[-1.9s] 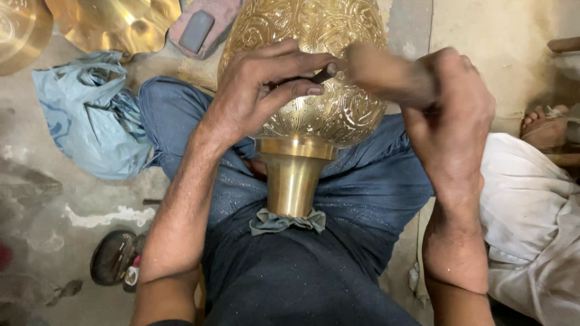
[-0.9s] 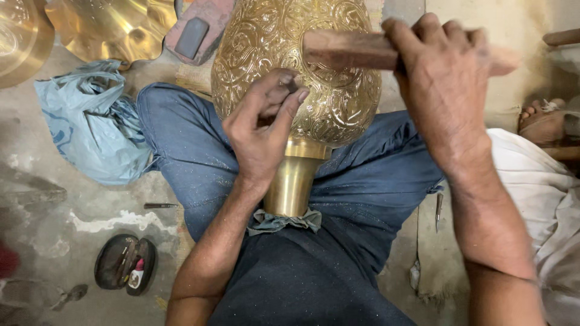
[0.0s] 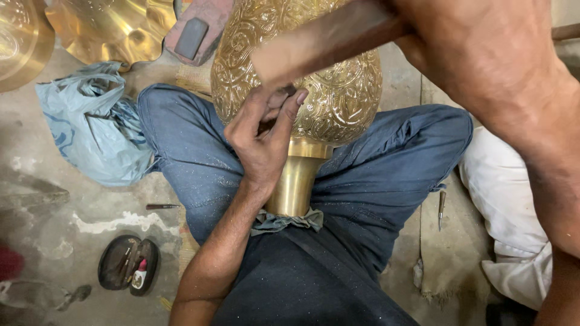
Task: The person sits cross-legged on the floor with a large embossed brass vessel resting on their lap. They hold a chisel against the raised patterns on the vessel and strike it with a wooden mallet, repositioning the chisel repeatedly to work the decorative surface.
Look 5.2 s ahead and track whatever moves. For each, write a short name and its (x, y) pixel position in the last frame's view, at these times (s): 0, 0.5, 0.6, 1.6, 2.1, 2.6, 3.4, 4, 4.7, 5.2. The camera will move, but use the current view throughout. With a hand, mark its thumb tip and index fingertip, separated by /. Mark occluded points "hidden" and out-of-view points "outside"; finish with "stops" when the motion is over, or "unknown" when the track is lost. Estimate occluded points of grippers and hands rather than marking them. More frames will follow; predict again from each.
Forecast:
wooden mallet: (362, 25) (359, 22) (357, 22) (428, 15) (376, 34) (395, 24) (377, 50) (388, 24) (379, 37) (379, 40)
small metal chisel: (288, 91) (292, 84) (292, 84) (297, 83) (297, 82) (296, 81) (298, 82) (300, 84) stops
left hand: (299, 98)/(282, 78) (301, 95)/(288, 75) (302, 95)/(288, 73) (302, 97)/(291, 70) (304, 96)/(296, 74) (304, 96)/(292, 71) (302, 98)/(292, 78) (303, 98)/(294, 73) (303, 99)/(294, 74) (305, 103)/(296, 84)
right hand: (394, 31)/(411, 21) (390, 43)/(392, 22) (386, 44)/(393, 27) (402, 31)/(411, 16) (403, 47)/(403, 19) (397, 58)/(407, 14) (407, 51)/(408, 24) (400, 53)/(410, 21) (405, 52)/(425, 30) (405, 67)/(409, 34)

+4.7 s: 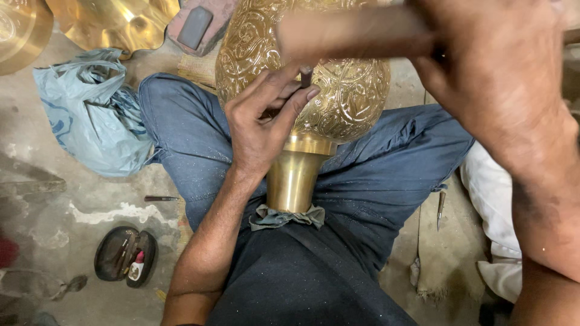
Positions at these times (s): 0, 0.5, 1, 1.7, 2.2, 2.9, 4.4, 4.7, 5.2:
wooden mallet: (390, 32) (389, 35) (395, 31) (395, 54) (390, 56) (381, 51) (397, 50) (389, 38) (385, 51)
right hand: (415, 48)/(437, 26) (414, 63)/(420, 29) (412, 56)/(433, 29) (424, 61)/(431, 34) (423, 61)/(430, 45) (415, 64)/(424, 42) (429, 64)/(434, 34) (432, 67)/(438, 40) (418, 62)/(437, 34)

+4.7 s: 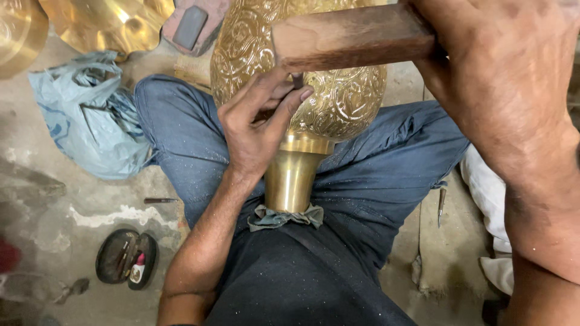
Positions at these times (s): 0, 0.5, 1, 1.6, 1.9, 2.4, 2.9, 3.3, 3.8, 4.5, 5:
wooden mallet: (385, 34) (381, 48) (386, 56) (383, 45) (399, 23) (391, 23) (397, 68) (386, 75) (399, 71) (389, 77) (394, 78)
left hand: (302, 94)/(291, 66) (299, 92)/(290, 64) (301, 96)/(292, 72) (303, 97)/(296, 80) (300, 95)/(294, 72) (299, 95)/(293, 72) (302, 88)/(298, 60) (310, 98)/(308, 67) (314, 95)/(309, 73) (313, 96)/(307, 73) (309, 97)/(305, 76)
right hand: (429, 64)/(434, 35) (415, 58)/(434, 30) (425, 60)/(423, 35) (414, 58)/(417, 28) (428, 59)/(427, 46) (414, 58)/(421, 28) (373, 102)/(403, 81) (395, 102)/(404, 59) (411, 81)/(421, 53) (412, 91)/(423, 61) (408, 89)/(421, 68)

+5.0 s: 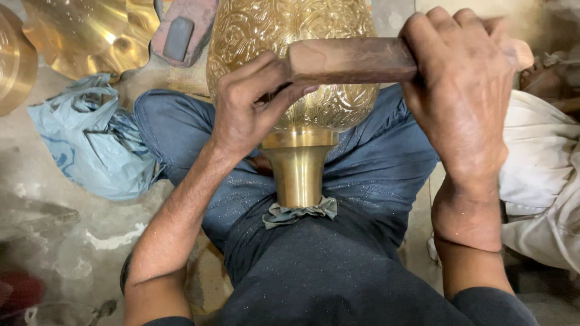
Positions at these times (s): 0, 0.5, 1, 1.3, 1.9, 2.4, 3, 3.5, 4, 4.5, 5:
wooden mallet: (390, 61) (371, 60) (384, 48) (378, 45) (455, 32) (463, 36) (447, 37) (460, 44) (409, 53) (407, 48) (402, 54)
small metal chisel: hidden hidden (305, 43) (318, 42) (324, 49) (323, 46) (328, 45) stops
left hand: (306, 91)/(300, 71) (292, 87)/(288, 62) (303, 65)/(303, 31) (316, 67)/(320, 34) (319, 70)/(327, 39) (317, 69)/(324, 37) (322, 67)/(330, 33) (323, 66)/(331, 33) (323, 67)/(331, 36) (324, 66)/(332, 32) (324, 63)/(330, 30)
right hand: (404, 69)/(415, 48) (390, 64)/(407, 47) (375, 72)/(394, 58) (381, 63)/(394, 35) (403, 53)/(420, 41) (407, 41)/(434, 33) (395, 69)/(413, 55) (405, 55)/(430, 34) (413, 56)/(435, 53) (408, 61)/(429, 47) (416, 64)/(442, 39)

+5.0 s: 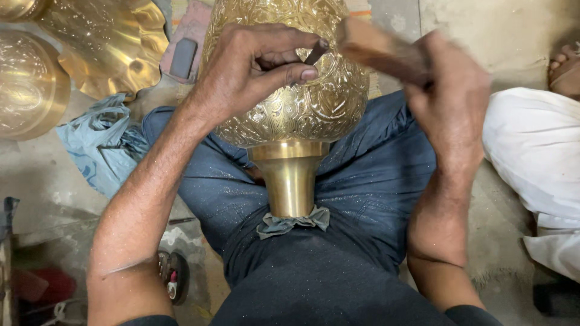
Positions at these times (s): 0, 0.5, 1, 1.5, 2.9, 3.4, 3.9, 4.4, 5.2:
wooden mallet: (399, 59) (448, 46) (504, 45) (505, 58) (396, 73) (365, 98) (384, 95) (445, 76) (432, 73)
small metal chisel: (315, 53) (317, 54) (319, 53) (318, 53) (319, 58) (311, 85) (313, 88) (314, 87) (317, 84)
left hand: (311, 74)/(316, 42) (311, 77)/(316, 44) (314, 75)/(319, 42) (314, 75)/(319, 43) (310, 77)/(319, 44) (306, 107)/(311, 76) (304, 108)/(311, 78) (307, 107)/(313, 76) (309, 104)/(315, 74)
right hand: (414, 68)/(440, 41) (436, 44)/(477, 24) (455, 43)/(475, 39) (464, 38)/(490, 28) (390, 87)/(413, 73) (378, 118)/(389, 95) (395, 97)/(413, 82) (404, 94)/(416, 82) (419, 79)/(440, 67)

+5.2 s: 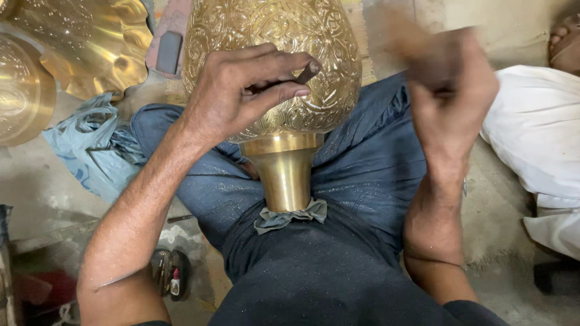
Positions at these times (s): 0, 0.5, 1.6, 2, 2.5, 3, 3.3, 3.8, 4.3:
wooden mallet: (428, 56) (483, 74) (392, 65) (375, 69) (368, 74) (369, 76) (411, 70) (421, 58) (372, 77)
right hand: (414, 63)/(435, 50) (424, 59)/(446, 49) (400, 63)/(417, 66) (393, 60)/(404, 63) (384, 79)/(403, 65) (382, 88)/(401, 69) (387, 82)/(407, 65) (381, 79)/(398, 69) (390, 83)/(409, 72)

